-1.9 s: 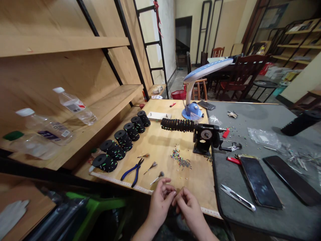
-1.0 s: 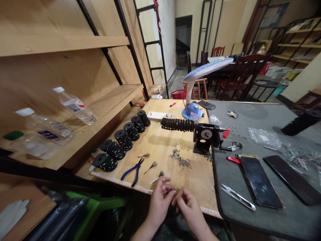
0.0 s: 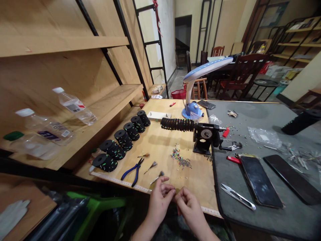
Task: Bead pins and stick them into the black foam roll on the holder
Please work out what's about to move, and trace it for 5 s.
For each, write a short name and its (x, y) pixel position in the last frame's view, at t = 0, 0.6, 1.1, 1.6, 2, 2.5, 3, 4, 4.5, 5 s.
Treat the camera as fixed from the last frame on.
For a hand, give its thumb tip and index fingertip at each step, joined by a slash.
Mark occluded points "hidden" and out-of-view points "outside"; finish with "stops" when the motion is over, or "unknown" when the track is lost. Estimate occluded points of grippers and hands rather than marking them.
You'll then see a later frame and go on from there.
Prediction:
grey bead bundle with white stem: (160, 175) (160, 175) (160, 175) (160, 175) (160, 175) (160, 175) (160, 175) (160, 175) (161, 175) (166, 196)
left hand: (175, 190)/(169, 180) (176, 189)/(169, 179) (174, 190)/(169, 180) (172, 194)/(175, 184) (175, 188)/(175, 190) (164, 183)/(161, 190) (140, 189)/(139, 197) (164, 198)/(165, 208) (159, 177)/(163, 172) (171, 196)/(170, 199)
right hand: (175, 192)/(179, 201) (174, 192)/(178, 199) (173, 191)/(178, 199) (175, 187)/(178, 195) (176, 192)/(176, 198) (173, 196)/(172, 201) (174, 177)/(169, 177) (168, 207)/(172, 216) (181, 188)/(182, 195) (172, 195)/(174, 200)

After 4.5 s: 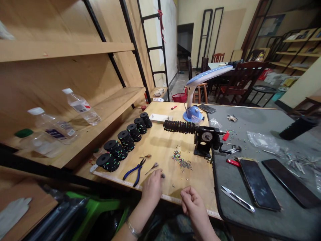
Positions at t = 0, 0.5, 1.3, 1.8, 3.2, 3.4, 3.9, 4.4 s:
grey bead bundle with white stem: (162, 176) (167, 196) (168, 199) (166, 197) (165, 197) (166, 197) (167, 200) (167, 199)
left hand: (160, 178)/(164, 173) (172, 196)/(171, 200) (176, 199)/(172, 204) (174, 197)/(170, 203) (174, 196)/(168, 203) (174, 197)/(169, 203) (175, 201)/(172, 207) (175, 201)/(172, 205)
right hand: (182, 189)/(183, 196) (174, 195)/(175, 201) (175, 196)/(176, 203) (172, 200)/(175, 210) (170, 201)/(174, 211) (171, 200)/(175, 210) (173, 197)/(174, 203) (177, 194)/(179, 201)

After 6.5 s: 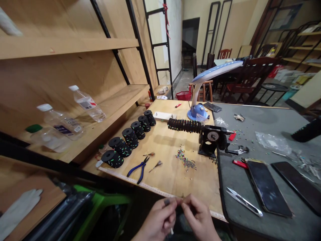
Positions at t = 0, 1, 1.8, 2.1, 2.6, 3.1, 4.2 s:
grey bead bundle with white stem: (168, 203) (161, 188) (150, 153) (147, 150) (165, 192) (168, 198) (164, 197)
orange bead bundle with thin stem: (151, 155) (151, 155) (152, 154) (152, 148) (172, 192) (175, 197) (170, 193)
left hand: (175, 198)/(178, 203) (176, 184)/(175, 193) (149, 156)/(153, 152) (150, 151)/(152, 152) (177, 193)/(174, 198) (182, 199)/(174, 204) (178, 194)/(174, 199)
right hand: (183, 203)/(185, 212) (182, 193)/(180, 175) (182, 181)/(183, 189) (184, 183)/(184, 190) (183, 191)/(182, 199) (179, 194)/(180, 202) (179, 198)/(181, 209)

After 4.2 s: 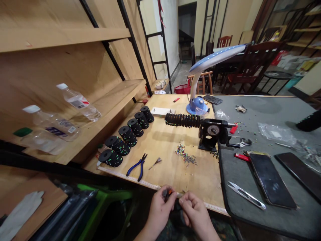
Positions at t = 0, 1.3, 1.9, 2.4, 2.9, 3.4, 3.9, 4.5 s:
grey bead bundle with white stem: (165, 194) (169, 199) (167, 191) (154, 168) (147, 150) (172, 192) (170, 191) (174, 190)
orange bead bundle with thin stem: (170, 191) (178, 196) (175, 188) (161, 165) (165, 142) stops
left hand: (179, 191)/(175, 196) (179, 198)/(180, 201) (178, 191)/(177, 188) (164, 168)/(159, 169) (155, 148)/(151, 141) (186, 190)/(186, 192) (183, 187)/(181, 196) (182, 191)/(176, 193)
right hand: (180, 195)/(182, 205) (185, 191)/(186, 199) (181, 194)/(187, 201) (186, 194)/(192, 200) (192, 188)/(194, 195) (189, 191)/(190, 199) (191, 194)/(191, 177) (187, 191)/(188, 198)

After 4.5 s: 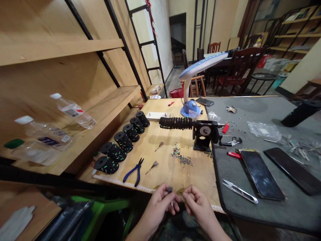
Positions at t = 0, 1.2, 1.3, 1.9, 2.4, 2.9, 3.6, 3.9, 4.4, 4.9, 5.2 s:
grey bead bundle with white stem: (170, 191) (169, 193) (169, 193) (171, 194) (173, 197) (170, 198) (162, 179) (160, 185) (170, 191) stops
left hand: (178, 191)/(173, 194) (178, 192)/(174, 199) (178, 193)/(174, 199) (179, 194)/(175, 199) (181, 199)/(177, 204) (180, 198)/(179, 202) (169, 177)/(169, 177) (166, 183)/(167, 185) (181, 190)/(179, 196) (180, 190)/(179, 194) (177, 189)/(174, 188)
right hand: (183, 191)/(185, 199) (178, 198)/(181, 207) (178, 198)/(182, 207) (178, 196)/(181, 205) (181, 192)/(183, 201) (182, 191)/(184, 200) (180, 202)/(185, 208) (183, 194)/(186, 202) (181, 197)/(180, 185) (178, 192)/(181, 198) (184, 188)/(186, 196)

